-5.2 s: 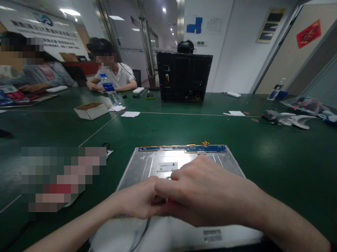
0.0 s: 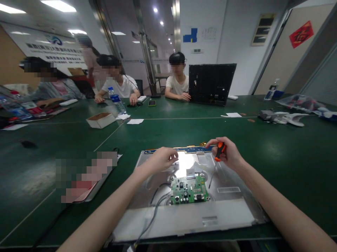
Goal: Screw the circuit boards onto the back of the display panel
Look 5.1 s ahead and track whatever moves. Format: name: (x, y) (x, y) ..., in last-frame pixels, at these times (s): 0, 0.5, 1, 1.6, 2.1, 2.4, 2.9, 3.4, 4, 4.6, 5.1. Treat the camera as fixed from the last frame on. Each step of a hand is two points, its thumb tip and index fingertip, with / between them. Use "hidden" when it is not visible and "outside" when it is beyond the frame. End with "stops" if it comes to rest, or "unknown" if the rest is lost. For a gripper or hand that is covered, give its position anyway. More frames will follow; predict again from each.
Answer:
orange and black screwdriver: (218, 157) (219, 162) (220, 160) (222, 156) (222, 158) (222, 158) (221, 159) (221, 158) (221, 157) (216, 139) (217, 145)
left hand: (176, 160)/(176, 161) (177, 163)/(178, 163) (180, 162)/(180, 165) (203, 179)/(205, 175) (203, 181)/(207, 178) (201, 174)/(204, 173) (201, 178)/(202, 177) (200, 178)/(202, 177) (204, 179)/(204, 178) stops
right hand: (215, 139)/(207, 149) (217, 143)/(208, 152) (219, 141)/(211, 149) (223, 139)/(215, 146) (222, 139)/(213, 147) (222, 139)/(213, 147) (220, 140)/(213, 147) (221, 139)/(215, 147) (224, 137)/(216, 146) (220, 138)/(219, 138) (219, 137)/(225, 132)

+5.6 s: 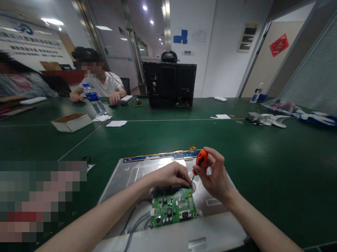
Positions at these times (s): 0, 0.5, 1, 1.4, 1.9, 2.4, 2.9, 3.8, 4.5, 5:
right hand: (196, 166)/(203, 151) (195, 167)/(201, 152) (192, 168)/(200, 154) (191, 171)/(196, 154) stops

